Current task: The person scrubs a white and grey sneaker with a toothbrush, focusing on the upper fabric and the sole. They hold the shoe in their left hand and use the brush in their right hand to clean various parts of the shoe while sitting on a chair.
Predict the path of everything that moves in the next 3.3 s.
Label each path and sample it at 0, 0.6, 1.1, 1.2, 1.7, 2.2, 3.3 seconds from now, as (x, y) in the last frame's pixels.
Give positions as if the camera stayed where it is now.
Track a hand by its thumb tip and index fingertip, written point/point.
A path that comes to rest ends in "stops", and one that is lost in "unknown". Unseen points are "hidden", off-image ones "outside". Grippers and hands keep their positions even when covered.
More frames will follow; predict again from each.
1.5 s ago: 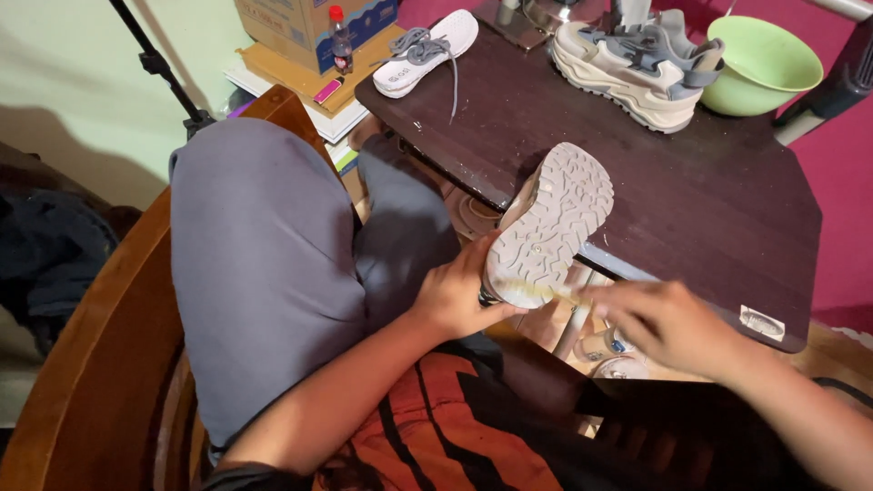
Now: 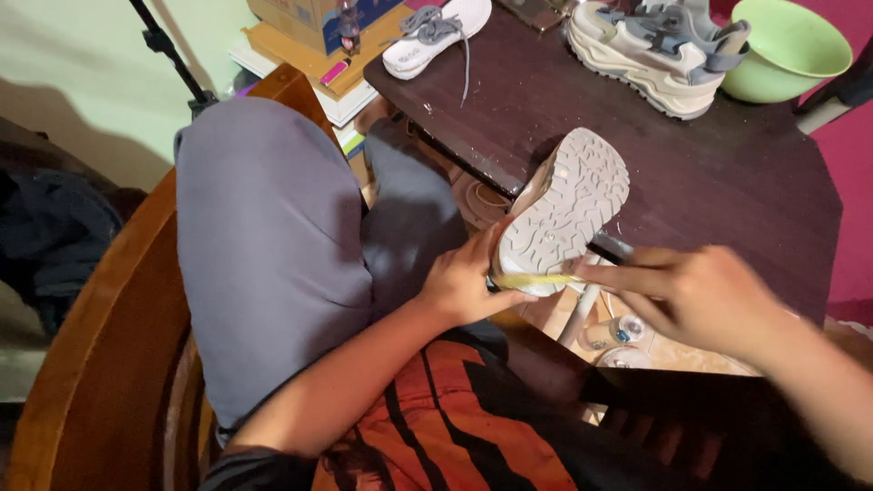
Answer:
yellow toothbrush: (559, 280) (584, 301) (574, 250) (597, 223) (706, 129) (703, 127) (578, 236)
left hand: (530, 299)/(508, 217) (527, 299)/(509, 217) (525, 302)/(507, 220) (526, 304)/(507, 220) (528, 300)/(511, 214) (526, 303)/(510, 216) (499, 293)/(506, 221)
right hand: (614, 293)/(576, 272) (645, 310)/(607, 296) (616, 270)/(582, 250) (631, 246)/(604, 225) (724, 186)/(721, 147) (729, 189)/(722, 144) (627, 257)/(591, 239)

